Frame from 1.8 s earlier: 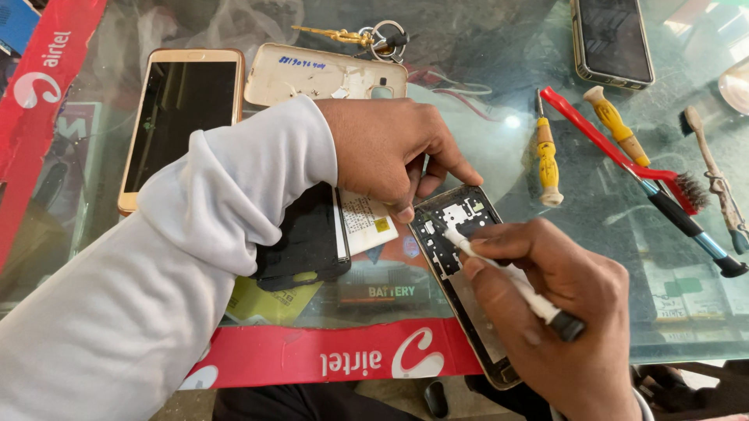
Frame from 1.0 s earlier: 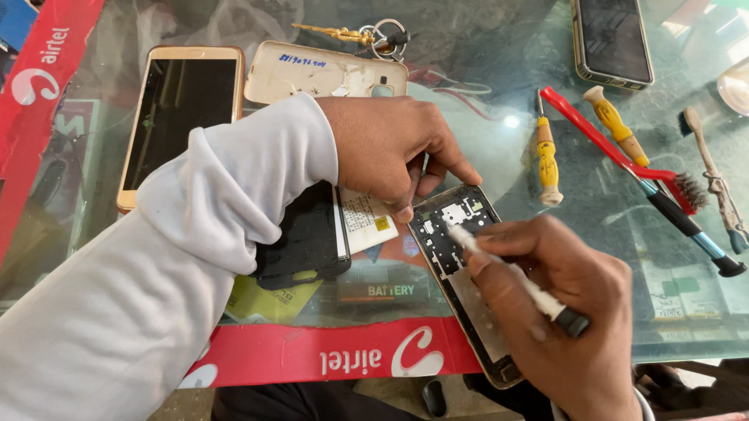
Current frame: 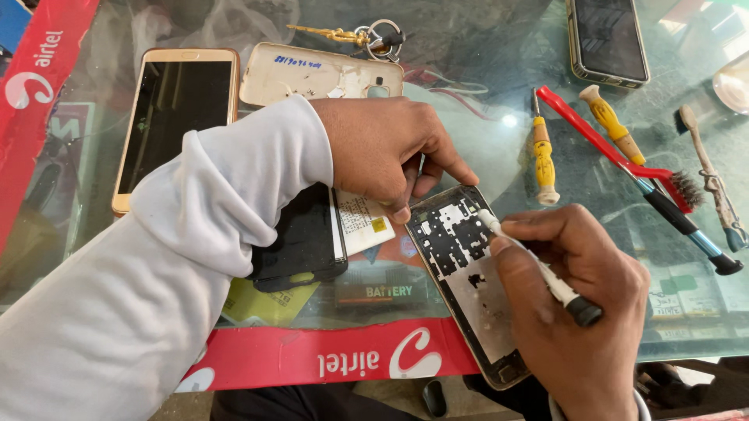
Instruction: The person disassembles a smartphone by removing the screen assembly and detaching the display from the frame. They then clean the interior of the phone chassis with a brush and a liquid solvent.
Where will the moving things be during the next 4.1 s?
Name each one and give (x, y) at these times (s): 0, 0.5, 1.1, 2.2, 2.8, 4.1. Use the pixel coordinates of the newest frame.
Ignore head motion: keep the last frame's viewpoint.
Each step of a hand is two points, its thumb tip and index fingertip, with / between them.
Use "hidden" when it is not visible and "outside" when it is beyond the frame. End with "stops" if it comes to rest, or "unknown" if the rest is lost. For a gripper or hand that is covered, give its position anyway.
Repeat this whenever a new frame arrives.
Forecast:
white precision screwdriver with black cap: (540, 268) (502, 289) (604, 257) (560, 292) (603, 238) (603, 238)
opened smartphone chassis: (474, 287) (468, 288) (479, 289) (479, 289) (491, 283) (469, 285)
worn beige toothbrush: (712, 178) (712, 178) (712, 178) (712, 178) (719, 178) (504, 251)
left hand: (390, 221)/(471, 189) (391, 221)/(470, 189) (392, 218)/(468, 181) (469, 112)/(504, 98) outside/(527, 373) (487, 356)/(485, 344)
right hand: (494, 252)/(500, 241) (491, 254)/(492, 245) (596, 253)/(593, 243) (595, 326)/(604, 305) (717, 210)/(741, 209) (547, 295)/(534, 242)

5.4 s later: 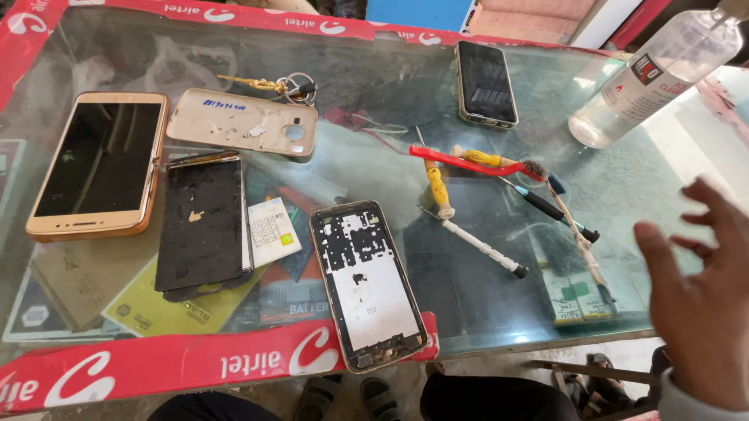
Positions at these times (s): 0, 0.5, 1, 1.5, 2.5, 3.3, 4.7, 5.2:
clear solvent spray bottle: (650, 80) (650, 80) (603, 336) (480, 400) (438, 300) (441, 397) outside outside

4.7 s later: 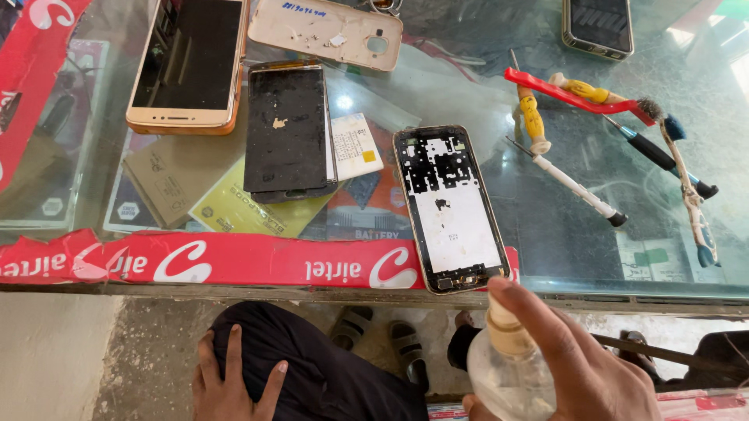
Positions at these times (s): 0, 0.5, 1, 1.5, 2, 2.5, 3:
worn beige toothbrush: (689, 192) (689, 192) (689, 192) (689, 192) (689, 192) (689, 192) (600, 205)
clear solvent spray bottle: (513, 372) (593, 364) (598, 249) (688, 278) outside stops
left hand: (283, 361)/(233, 319) (283, 362)/(235, 321) (283, 357)/(232, 316) (287, 347)/(237, 306) (300, 341)/(249, 302) (294, 342)/(248, 305) (401, 346)/(413, 332)
right hand: (474, 395)/(515, 282) (528, 368)/(597, 250) (528, 233)/(533, 76) (600, 191)/(684, 86) (728, 198)/outside (711, 194)/(743, 184) (607, 236)/(602, 196)

